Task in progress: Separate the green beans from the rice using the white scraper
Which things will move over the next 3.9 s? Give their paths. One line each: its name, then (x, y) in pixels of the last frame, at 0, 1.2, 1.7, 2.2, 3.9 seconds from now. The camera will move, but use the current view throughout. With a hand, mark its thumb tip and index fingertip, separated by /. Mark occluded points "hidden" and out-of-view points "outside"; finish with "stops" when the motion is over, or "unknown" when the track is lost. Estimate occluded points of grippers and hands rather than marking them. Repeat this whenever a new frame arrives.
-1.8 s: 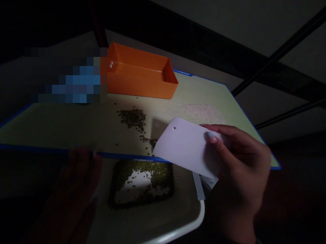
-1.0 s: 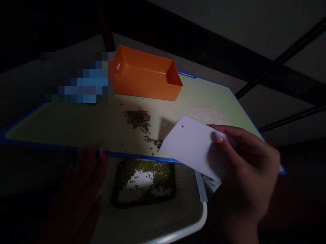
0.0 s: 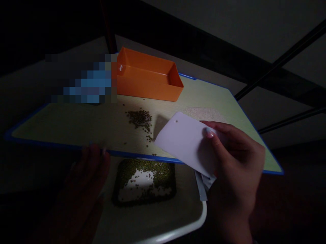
white plastic scraper: (190, 142) (210, 139) (203, 136) (211, 142) (203, 146)
left hand: (108, 192)/(108, 158) (110, 198)/(108, 157) (111, 197)/(110, 158) (110, 197)/(110, 158) (104, 196)/(110, 158)
right hand: (206, 135)/(206, 126) (229, 128)/(228, 125) (217, 125)/(219, 121) (225, 130)/(226, 125) (215, 133)/(214, 128)

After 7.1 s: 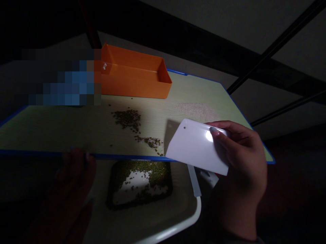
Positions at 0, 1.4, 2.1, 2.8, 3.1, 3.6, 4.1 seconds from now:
white plastic scraper: (198, 146) (189, 142) (192, 144) (193, 170) (191, 168) (195, 134) (178, 128)
left hand: (97, 202)/(93, 162) (95, 201)/(94, 162) (96, 199)/(92, 161) (89, 205)/(90, 164) (86, 199)/(92, 162) (94, 195)/(94, 162) (92, 196)/(94, 162)
right hand: (210, 131)/(210, 127) (202, 129)/(202, 124) (206, 130)/(208, 125) (229, 187)/(210, 180) (230, 195)/(205, 181) (213, 154)/(203, 143) (196, 142)/(189, 132)

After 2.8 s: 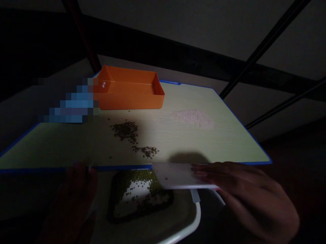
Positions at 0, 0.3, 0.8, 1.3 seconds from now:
white plastic scraper: (185, 176) (184, 174) (188, 141) (172, 136)
left hand: (92, 218)/(92, 177) (88, 212)/(94, 175) (96, 207)/(96, 175) (95, 209)/(95, 174)
right hand: (217, 190)/(200, 185) (218, 197)/(197, 186) (206, 159)/(196, 149) (190, 149)/(182, 140)

